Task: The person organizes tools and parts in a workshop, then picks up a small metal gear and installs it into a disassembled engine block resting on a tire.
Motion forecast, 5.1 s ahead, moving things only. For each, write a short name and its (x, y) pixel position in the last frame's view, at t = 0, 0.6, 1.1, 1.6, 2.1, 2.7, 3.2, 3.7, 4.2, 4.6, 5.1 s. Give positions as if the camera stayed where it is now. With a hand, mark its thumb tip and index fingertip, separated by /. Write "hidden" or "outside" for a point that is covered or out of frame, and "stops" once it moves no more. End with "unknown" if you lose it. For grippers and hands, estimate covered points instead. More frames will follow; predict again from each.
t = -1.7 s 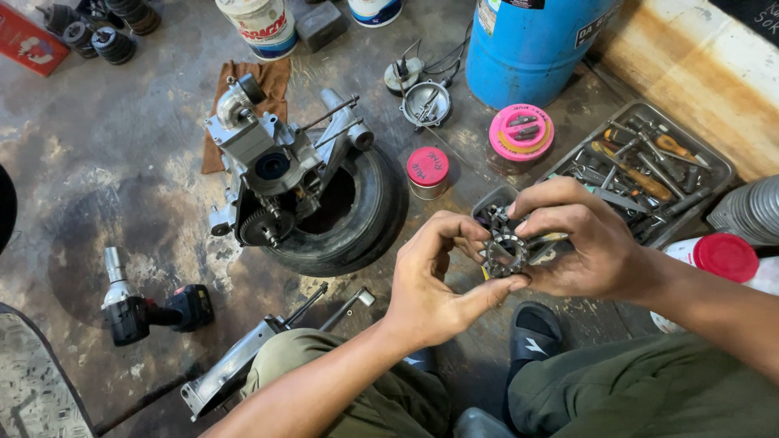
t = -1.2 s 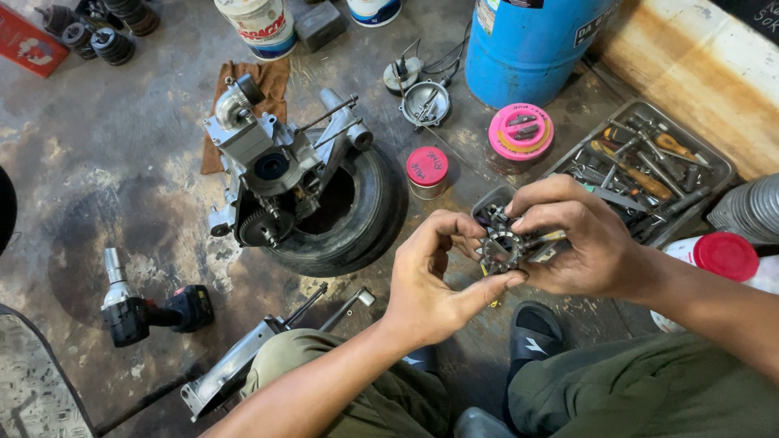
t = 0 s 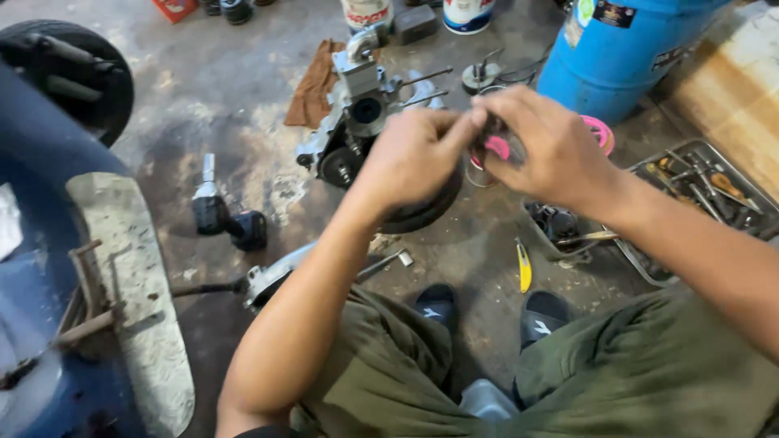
small metal gear: (493, 136) (389, 146) (373, 151) (366, 150) stops
left hand: (474, 121)/(464, 146) (296, 68)/(316, 85) (318, 140)/(316, 128) (327, 165)/(318, 145) (328, 173)/(320, 145) stops
right hand: (484, 149)/(480, 102) (380, 158)/(389, 128) (356, 159)/(374, 149) (347, 154)/(369, 150) (353, 140)/(358, 151) (348, 148)/(368, 143) (347, 149)/(367, 146) (353, 143)/(368, 151) (346, 147)/(365, 149) (349, 146)/(367, 152) (357, 143)/(362, 157)

